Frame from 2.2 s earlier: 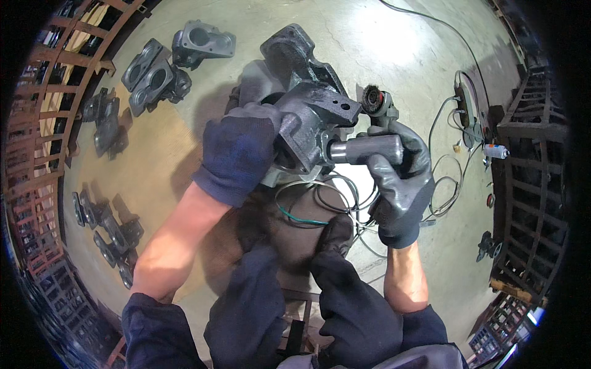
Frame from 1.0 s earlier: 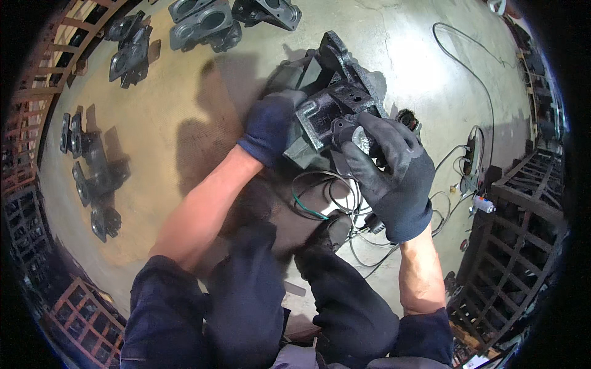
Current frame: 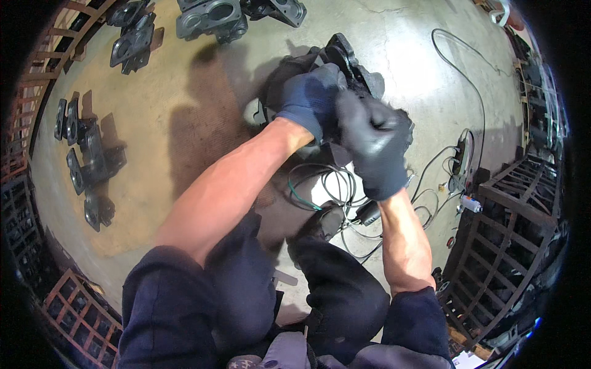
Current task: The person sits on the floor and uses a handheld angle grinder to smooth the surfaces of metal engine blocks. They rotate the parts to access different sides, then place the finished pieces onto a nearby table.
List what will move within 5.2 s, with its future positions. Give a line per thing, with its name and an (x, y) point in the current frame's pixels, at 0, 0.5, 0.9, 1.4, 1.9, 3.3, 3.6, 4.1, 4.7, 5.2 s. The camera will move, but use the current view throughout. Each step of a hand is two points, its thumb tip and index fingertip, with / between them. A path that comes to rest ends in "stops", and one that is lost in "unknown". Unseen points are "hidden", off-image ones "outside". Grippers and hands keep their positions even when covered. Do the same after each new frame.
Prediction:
dark cast metal housing with flanges: (340, 88) (346, 86) (345, 83) (346, 85) (339, 80) (348, 105) (339, 99) (344, 106) (377, 127) (382, 130)
cylindrical steel plug gauge: (359, 126) (366, 124) (374, 115) (377, 129) (369, 110) hidden hidden (367, 194) stops
left hand: (341, 82)/(339, 86) (338, 80)/(334, 88) (338, 69)/(342, 77) (345, 82)/(341, 80) (343, 69)/(350, 73) (339, 75)/(327, 73) (301, 87)/(306, 80) (306, 110)/(315, 93) (349, 118)/(356, 104) (350, 121)/(369, 107)
right hand: (343, 102)/(352, 129) (338, 112)/(345, 123) (344, 99)/(347, 118) (348, 109)/(348, 114) (341, 97)/(350, 124) (394, 156)/(391, 167) (383, 149)/(379, 159) (380, 107)/(372, 96) (400, 133)/(386, 122) (400, 136)/(390, 123)

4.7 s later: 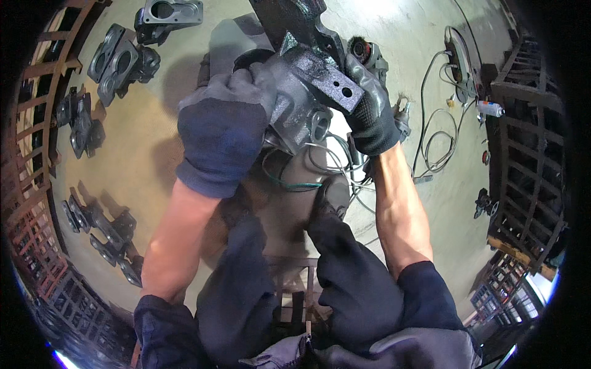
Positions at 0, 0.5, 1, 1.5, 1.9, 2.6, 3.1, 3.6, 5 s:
dark cast metal housing with flanges: (303, 78) (312, 78) (309, 71) (318, 80) (314, 77) (318, 72) (308, 65) (286, 103) (256, 222)
left hand: (256, 93)/(253, 72) (260, 94)/(273, 64) (294, 92)/(270, 77) (273, 100)/(284, 72) (264, 99)/(272, 74) (300, 90)/(274, 87) (277, 82)/(272, 67) (259, 85)/(256, 84) (163, 315)/(162, 290)
right hand: (345, 68)/(324, 63) (348, 70)/(330, 61) (370, 104)/(352, 94) (325, 135)/(324, 127) (350, 145)/(339, 137) (362, 143)/(347, 139) (311, 152)/(316, 107) (320, 130)/(307, 116) (363, 246)/(359, 265)

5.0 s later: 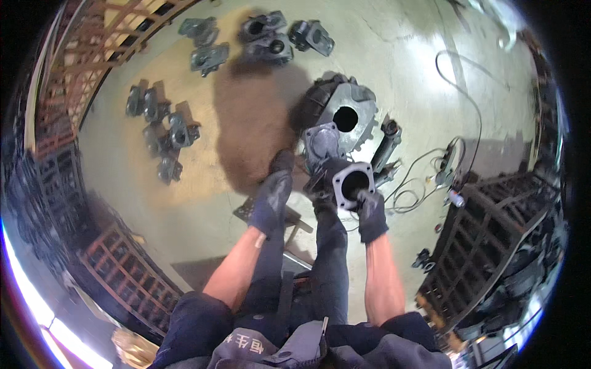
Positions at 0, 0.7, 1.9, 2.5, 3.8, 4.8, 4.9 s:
dark cast metal housing with flanges: (337, 171) (92, 220) (69, 280) (130, 334) outside outside outside
left hand: (289, 184)/(288, 176) (99, 353)/(42, 286) (72, 309)/(65, 307) (140, 358)/(143, 351) outside outside outside
right hand: (360, 191)/(356, 196) (170, 229)/(172, 193) (84, 272)/(87, 263) (123, 317)/(125, 313) outside outside outside

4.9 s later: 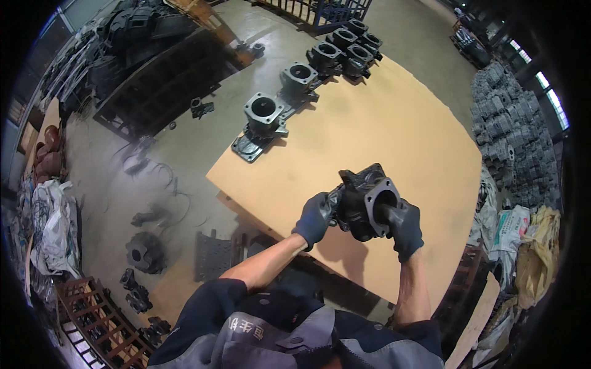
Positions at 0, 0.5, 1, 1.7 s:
dark cast metal housing with flanges: (364, 203) (363, 148) (353, 98) (343, 91)
left hand: (337, 200)/(339, 203) (316, 179)/(313, 163) (316, 182)/(314, 166) (316, 185)/(314, 171)
right hand: (385, 208)/(382, 209) (377, 147)/(380, 152) (364, 96)/(368, 102) (351, 89)/(355, 96)

